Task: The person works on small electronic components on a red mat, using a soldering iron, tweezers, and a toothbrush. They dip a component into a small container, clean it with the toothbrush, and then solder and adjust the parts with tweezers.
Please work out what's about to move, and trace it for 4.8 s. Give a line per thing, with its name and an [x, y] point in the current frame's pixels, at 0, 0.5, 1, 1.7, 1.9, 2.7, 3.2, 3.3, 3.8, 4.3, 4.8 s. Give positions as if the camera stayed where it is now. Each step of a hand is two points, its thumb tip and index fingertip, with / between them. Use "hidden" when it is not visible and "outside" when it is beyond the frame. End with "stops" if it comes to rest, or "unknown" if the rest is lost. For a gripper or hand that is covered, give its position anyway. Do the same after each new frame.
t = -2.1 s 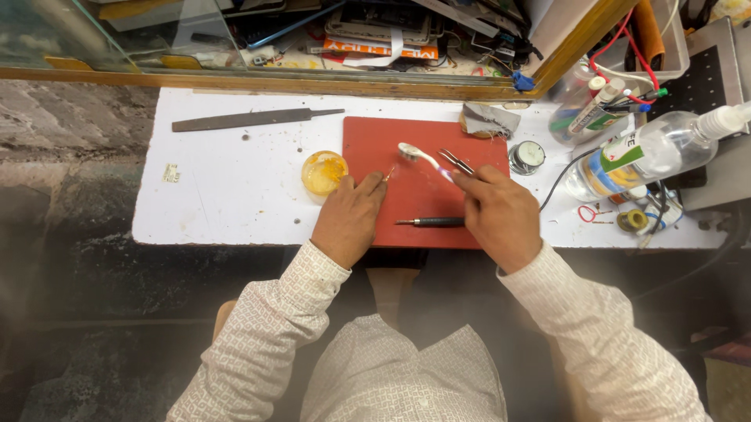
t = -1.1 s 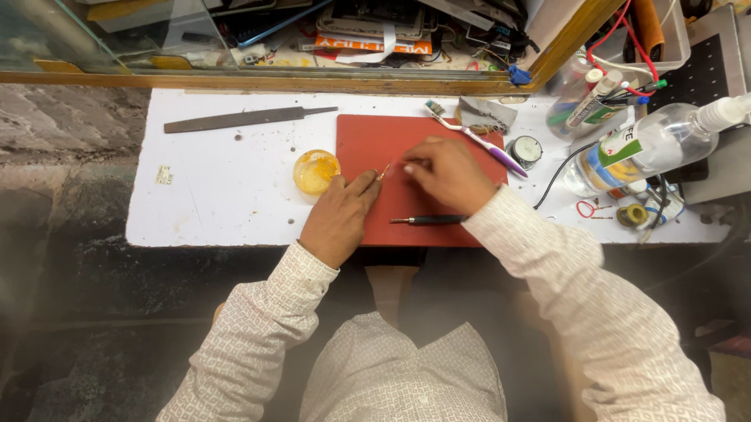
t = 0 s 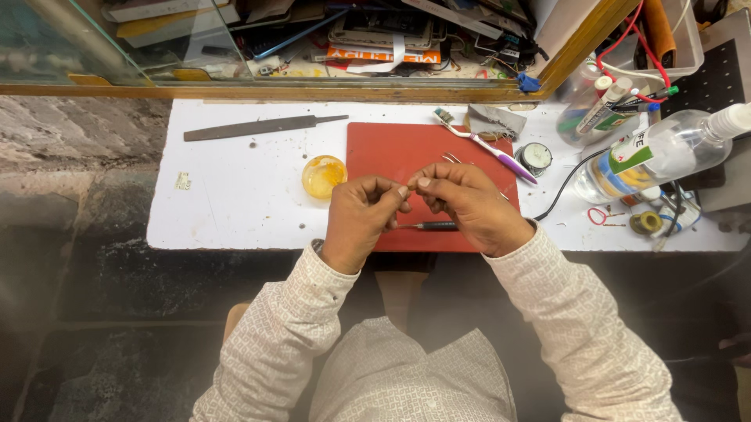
thin copper-coloured flex cable strip: [412, 188] [407, 202] [411, 210] [407, 205] [407, 204] [439, 221] [439, 238] [437, 239] [434, 247] [409, 227] [389, 210]
left hand: [403, 189]/[407, 196] [398, 202]/[401, 213] [404, 208]/[404, 220] [382, 195]/[394, 208] [375, 196]/[386, 206] [344, 222]/[341, 223] [359, 233]/[350, 233] [360, 231]/[350, 231] [360, 230]/[351, 227] [373, 227]/[370, 230] [390, 231]/[385, 228]
right hand: [427, 184]/[416, 188] [421, 199]/[413, 206] [420, 210]/[416, 216] [423, 204]/[422, 214] [424, 204]/[422, 214] [461, 227]/[458, 230] [456, 244]/[454, 248] [454, 245]/[454, 250] [453, 252]/[450, 254] [428, 227]/[422, 226] [401, 221]/[401, 222]

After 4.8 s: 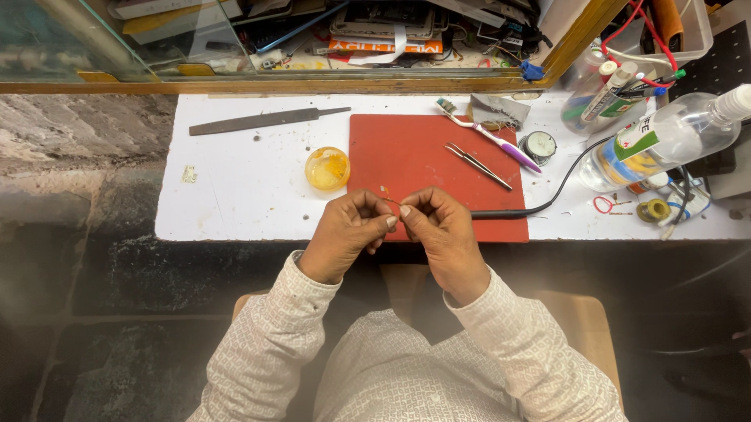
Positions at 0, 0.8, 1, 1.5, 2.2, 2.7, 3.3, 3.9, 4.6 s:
thin copper-coloured flex cable strip: [391, 198] [607, 194] [609, 194] [610, 190] [617, 205] [630, 213] [642, 226] [585, 194] [585, 194]
left hand: [392, 219]/[387, 216] [382, 189]/[389, 185] [384, 185]/[390, 183] [385, 175]/[387, 172] [382, 172]/[389, 171] [392, 172]/[391, 169] [388, 169]/[393, 169] [384, 163]/[390, 160] [380, 148]/[383, 140]
right hand: [403, 208]/[403, 210] [621, 200]/[623, 199] [620, 202]/[620, 199] [619, 203]/[619, 204] [635, 213]/[638, 210] [650, 223]/[650, 222] [656, 233]/[656, 233] [612, 209]/[608, 208] [601, 232]/[602, 213]

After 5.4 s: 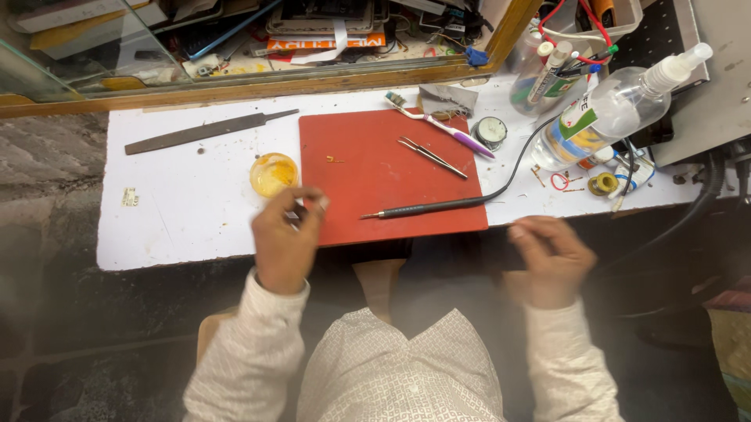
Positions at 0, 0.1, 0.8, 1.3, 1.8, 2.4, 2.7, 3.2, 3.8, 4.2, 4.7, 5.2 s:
tiny electronic component: hidden hidden [362, 228] [363, 234] [373, 231] [384, 228] [388, 228] [387, 230] [391, 231] stops
left hand: [324, 202]/[319, 194] [349, 228]/[345, 221] [355, 228]/[360, 223] [357, 234]/[356, 232] [355, 220]/[359, 225] [378, 225]/[380, 230] [379, 224]/[382, 230] [383, 226]/[385, 231] [388, 227]/[390, 233] [389, 230]/[390, 236] [380, 229]/[384, 233] [389, 232]/[391, 238]
right hand: [514, 231]/[516, 224] [466, 244]/[470, 234] [372, 225]/[373, 213] [369, 230]/[383, 217] [374, 229]/[371, 221] [389, 228]/[383, 222] [399, 225]/[389, 224] [396, 228]/[389, 225] [399, 229]/[391, 229] [398, 230]/[392, 230] [400, 226]/[390, 230] [400, 233]/[394, 233]

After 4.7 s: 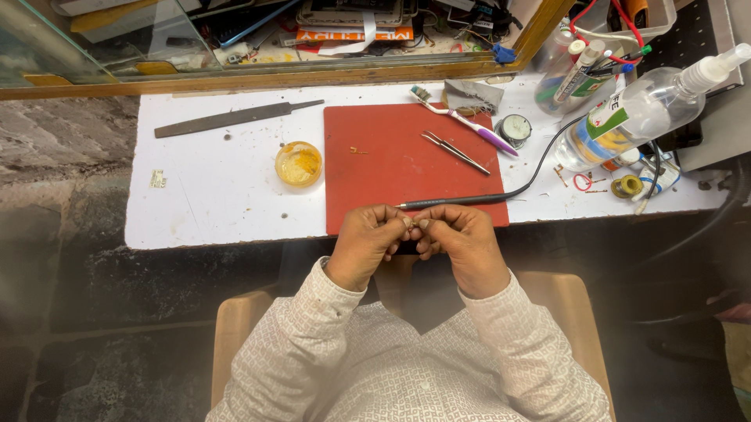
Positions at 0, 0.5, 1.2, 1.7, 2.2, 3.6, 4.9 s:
purple and white toothbrush: [467, 122] [467, 122] [467, 122] [467, 122] [463, 116] [443, 146] [424, 133]
tiny electronic component: [414, 223] [417, 225] hidden hidden hidden [382, 147] [384, 148]
left hand: [404, 221]/[408, 225] [413, 223]/[415, 230] [391, 175]/[388, 181] [393, 155]/[389, 158] [382, 147]/[378, 149] [375, 148]/[371, 141] [379, 148]/[374, 139]
right hand: [425, 219]/[414, 221] [424, 225]/[417, 225] [464, 162]/[472, 159] [455, 163]/[463, 150] [467, 128]/[470, 113] [450, 159]/[447, 146] [449, 137]/[434, 132]

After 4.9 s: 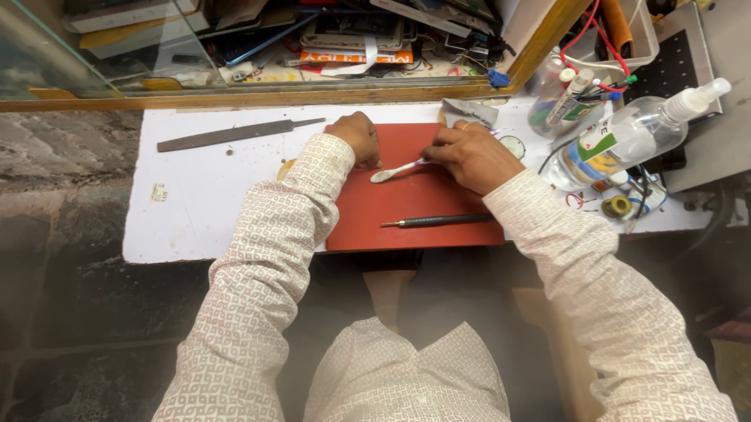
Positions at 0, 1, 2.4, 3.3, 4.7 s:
purple and white toothbrush: [427, 161] [435, 146] stops
curved metal tweezers: hidden [449, 169] [321, 217] [343, 230] [352, 229]
tiny electronic component: [380, 166] [379, 165] [371, 168] [396, 210] [396, 206]
left hand: [376, 166]/[370, 157] [369, 156]/[366, 157] [325, 218]/[334, 217] [351, 231]/[352, 220] [365, 230]/[362, 217]
right hand: [445, 158]/[430, 153] [448, 175]/[455, 168] [376, 169]/[384, 171] [403, 213]/[397, 203] [407, 205]/[402, 199]

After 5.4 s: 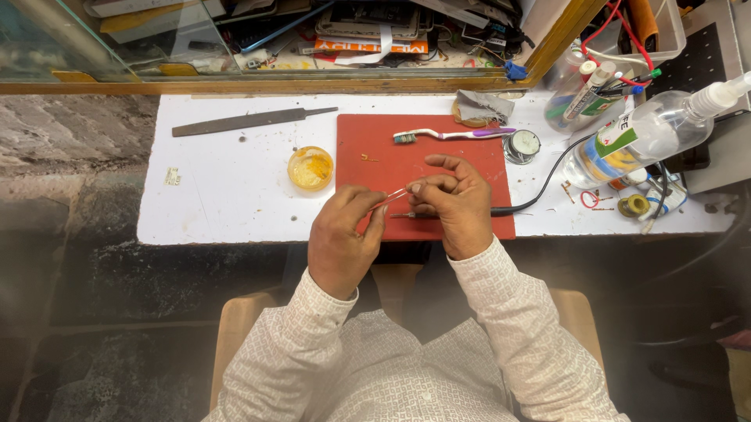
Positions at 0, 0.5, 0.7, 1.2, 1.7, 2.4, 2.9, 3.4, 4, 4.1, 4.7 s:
curved metal tweezers: [375, 205] [375, 203] [375, 202] [375, 203] [375, 205] [374, 204] [373, 204] [372, 208] [367, 212] [367, 212] [360, 199]
right hand: [418, 182]/[429, 159] [415, 186]/[430, 163] [416, 188]/[430, 166] [415, 189]/[433, 168] [414, 189]/[435, 171] [412, 191]/[433, 173] [414, 190]/[438, 173] [414, 191]/[437, 175] [412, 192]/[435, 178] [412, 193]/[435, 178] [407, 189]/[429, 169]

